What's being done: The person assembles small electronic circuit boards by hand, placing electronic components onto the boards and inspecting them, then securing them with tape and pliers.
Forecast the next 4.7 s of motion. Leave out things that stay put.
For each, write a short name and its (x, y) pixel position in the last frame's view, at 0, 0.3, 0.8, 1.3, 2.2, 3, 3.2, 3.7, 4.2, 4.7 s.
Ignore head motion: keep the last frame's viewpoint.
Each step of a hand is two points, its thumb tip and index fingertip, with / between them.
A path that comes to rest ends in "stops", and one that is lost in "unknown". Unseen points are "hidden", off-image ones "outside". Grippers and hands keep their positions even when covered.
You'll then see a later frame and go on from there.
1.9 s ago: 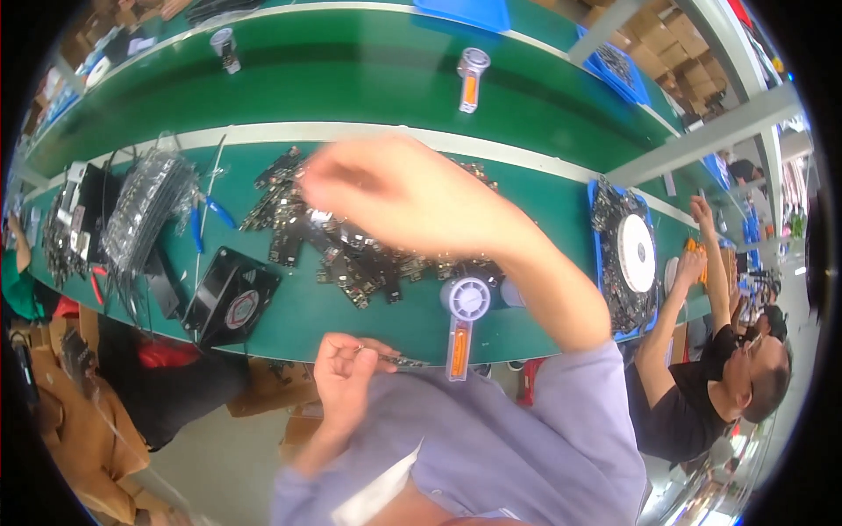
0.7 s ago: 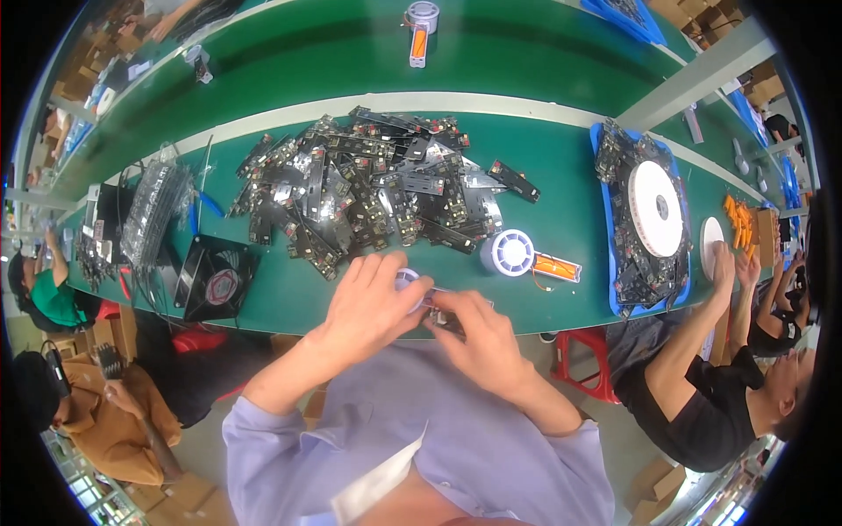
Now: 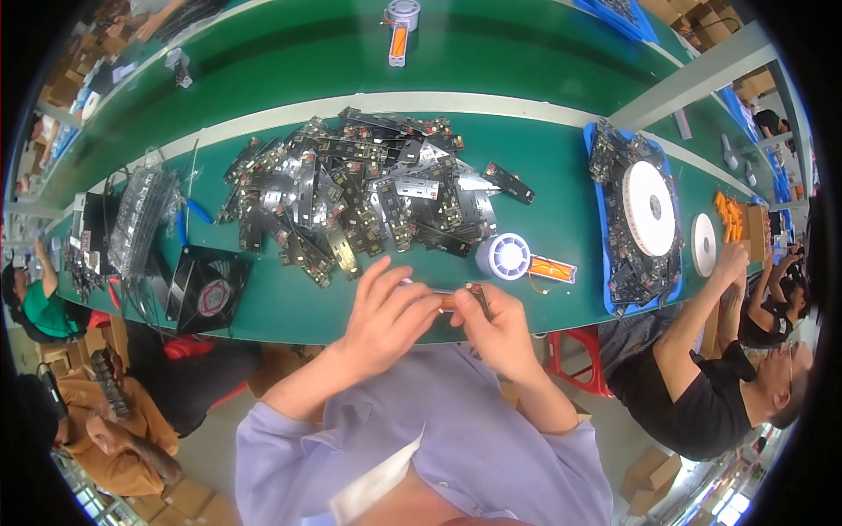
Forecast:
lavender handheld fan with orange battery: (432, 297) (433, 298) (451, 303) (426, 294) (411, 282) stops
lavender handheld fan with orange battery: (400, 29) (400, 29) (400, 29) (400, 29) (476, 79) (543, 148) stops
narrow black circuit board: (480, 302) (482, 299) (470, 331) (474, 312) hidden (448, 296) (439, 292) (444, 301) (463, 204) hidden
left hand: (427, 314)/(433, 303) (429, 318)/(435, 310) (434, 310)/(438, 298) (435, 311)/(438, 293) (401, 309)/(407, 303) (410, 300)/(409, 294) stops
right hand: (456, 295)/(452, 314) (459, 286)/(456, 305) (442, 329)/(437, 319) (446, 305)/(442, 306) (494, 108)/(505, 109) (449, 305)/(441, 279) (443, 302)/(437, 277) (434, 303)/(434, 281) (460, 224)/(454, 197) (507, 186)/(501, 165)

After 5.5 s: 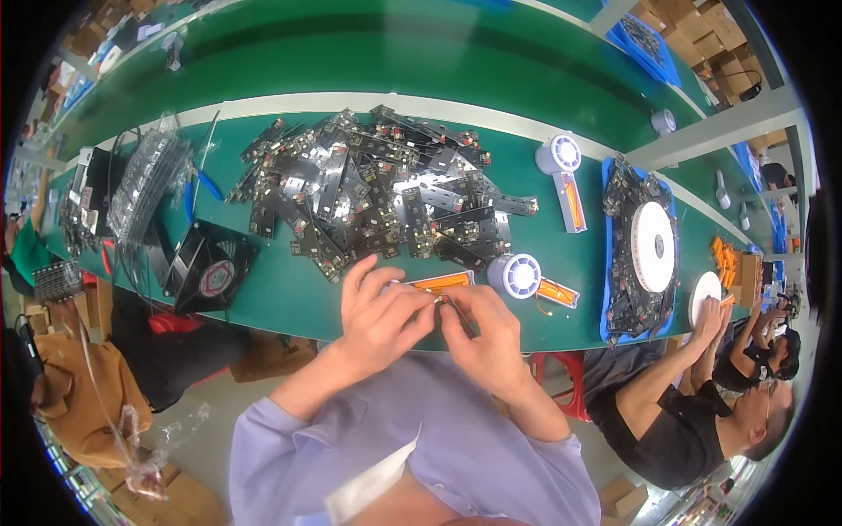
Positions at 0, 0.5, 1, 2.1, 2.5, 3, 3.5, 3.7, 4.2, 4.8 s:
narrow black circuit board: (462, 316) (454, 316) (456, 314) (463, 309) (460, 312) (451, 314) (450, 313) stops

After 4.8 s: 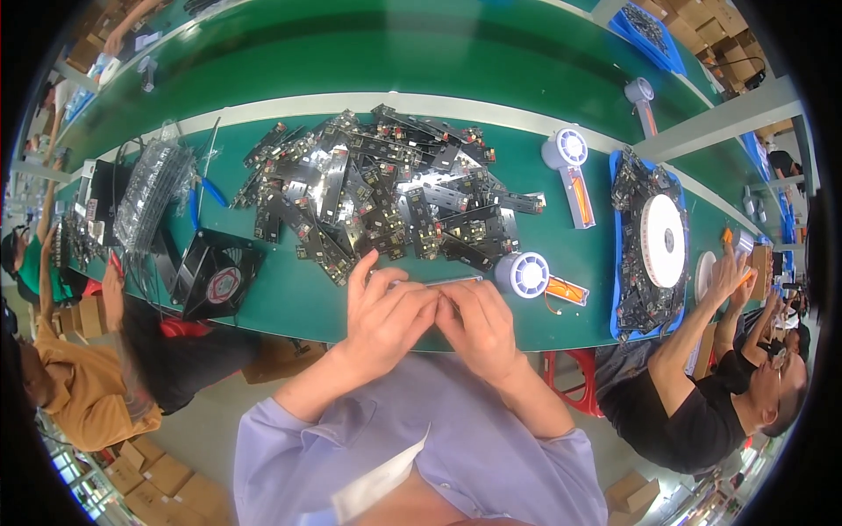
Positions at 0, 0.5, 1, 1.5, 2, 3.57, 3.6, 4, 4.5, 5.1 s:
lavender handheld fan with orange battery: (434, 284) (438, 291) (417, 299) (418, 295) (423, 297) (430, 258) (438, 212) outside (414, 5) (414, 5)
lavender handheld fan with orange battery: (641, 103) (641, 103) (641, 103) (641, 103) (641, 103) (641, 103) (641, 103) (641, 103) (599, 62) (405, 336)
narrow black circuit board: (454, 309) (459, 295) (445, 295) (461, 300) (445, 305) (455, 259) (465, 219) outside (426, 10) (426, 10)
left hand: (428, 304)/(432, 292) (426, 305)/(427, 295) (410, 313)/(410, 281) (405, 321)/(419, 302) (413, 317)/(422, 294) (401, 358)/(406, 348) (399, 359)/(404, 350) (402, 341)/(405, 315) (398, 331)/(402, 314) (397, 338)/(364, 288)
right hand: (445, 298)/(445, 285) (461, 306)/(464, 286) (454, 312)/(457, 291) (456, 311)/(463, 289) (460, 322)/(458, 301) (457, 281)/(444, 258) (467, 243)/(455, 219) (448, 21)/(455, 17) (587, 92)/(606, 85) (446, 343)/(420, 317)

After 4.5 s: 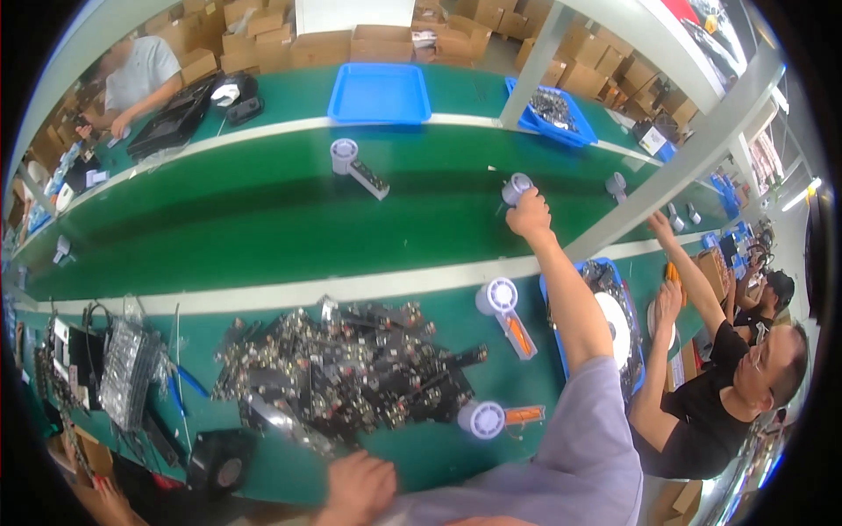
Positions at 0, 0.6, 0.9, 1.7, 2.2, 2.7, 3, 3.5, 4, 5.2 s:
lavender handheld fan with orange battery: (520, 196) (398, 489) (386, 480) (400, 462) (398, 460) (402, 458) (400, 458) (406, 455) stops
narrow black circuit board: hidden hidden (412, 308) (450, 488) (454, 471) (437, 453) (432, 447) (440, 466) (439, 468) (438, 462)
left hand: (389, 476)/(389, 464) (390, 484)/(354, 459) (380, 478)/(352, 461) (407, 476)/(412, 471) (400, 482)/(408, 471) (403, 471)/(407, 468) (406, 472)/(411, 470) (407, 466)/(406, 462) stops
right hand: (513, 208)/(529, 193) (433, 487)/(406, 476) (418, 320)/(403, 304) (444, 472)/(435, 459) (443, 452)/(429, 446) (432, 455)/(424, 441) (428, 453)/(425, 437) (421, 463)/(422, 450) stops

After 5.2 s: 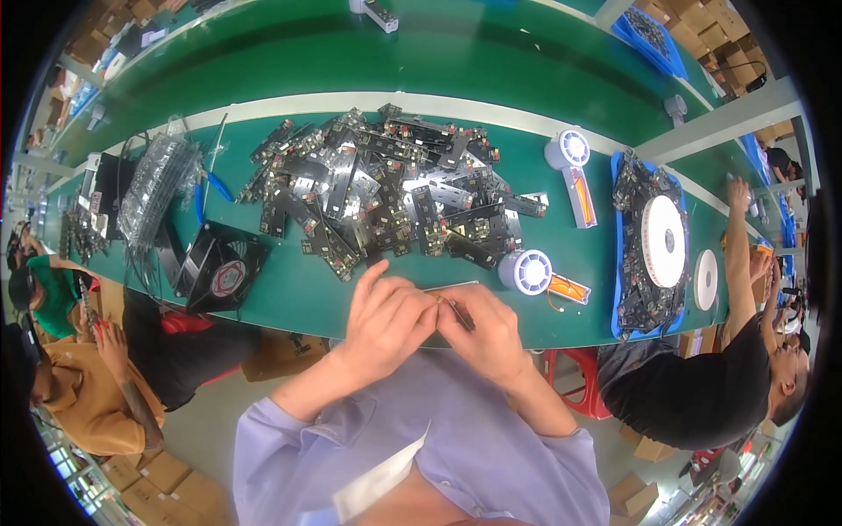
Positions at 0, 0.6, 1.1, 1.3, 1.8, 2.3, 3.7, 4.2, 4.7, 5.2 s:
lavender handheld fan with orange battery: (430, 292) (431, 291) (430, 292) (430, 291) (434, 291) (425, 298) (436, 290) (435, 292) (432, 301) (421, 308)
narrow black circuit board: (462, 314) (464, 318) (463, 318) (463, 316) (475, 310) (479, 308) (456, 319) (454, 319) (455, 307) (442, 304)
left hand: (428, 308)/(430, 303) (430, 313)/(434, 304) (424, 310)/(426, 304) (426, 312)/(430, 302) (426, 313)/(432, 299) (419, 326)/(434, 316) (429, 309)/(433, 300) (429, 314)/(433, 303) (421, 316)/(421, 307) (409, 323)/(417, 309)
right hand: (442, 309)/(445, 295) (443, 308)/(448, 294) (438, 308)/(449, 290) (437, 307)/(449, 294) (448, 301)/(458, 285) (457, 291)/(462, 277) (445, 312)/(448, 293) (443, 309)/(442, 295) (461, 326)/(462, 313) (457, 321)/(458, 304)

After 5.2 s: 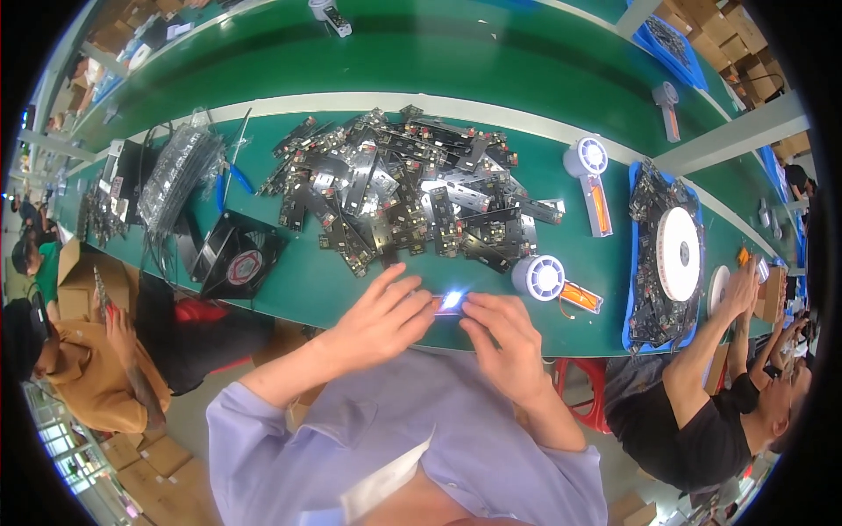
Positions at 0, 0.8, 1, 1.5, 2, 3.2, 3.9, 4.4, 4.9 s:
lavender handheld fan with orange battery: (556, 284) (556, 284) (556, 284) (556, 284) (556, 284) (443, 309) (452, 310) (460, 308) (459, 304)
lavender handheld fan with orange battery: (432, 305) (378, 340) (379, 350) (426, 11) outside outside stops
narrow black circuit board: (453, 302) (383, 349) (377, 365) (440, 11) outside (462, 5) stops
narrow black circuit board: hidden hidden hidden hidden hidden (534, 208) (539, 281) (515, 307) (492, 324)
left hand: (420, 322)/(428, 308) (443, 310)/(440, 292) (445, 318)/(443, 296) (422, 324)/(423, 310) (417, 342)/(425, 317) (418, 324)/(415, 286) (444, 317)/(447, 309) (454, 320)/(459, 314) (458, 313)/(462, 308)
right hand: (468, 323)/(469, 305) (468, 309)/(460, 300) (469, 309)/(459, 298) (490, 65)/(492, 42) (457, 18)/(476, 11) (551, 229)/(550, 205) (545, 294)/(543, 271) (515, 296)/(523, 270) (477, 320)/(484, 302)

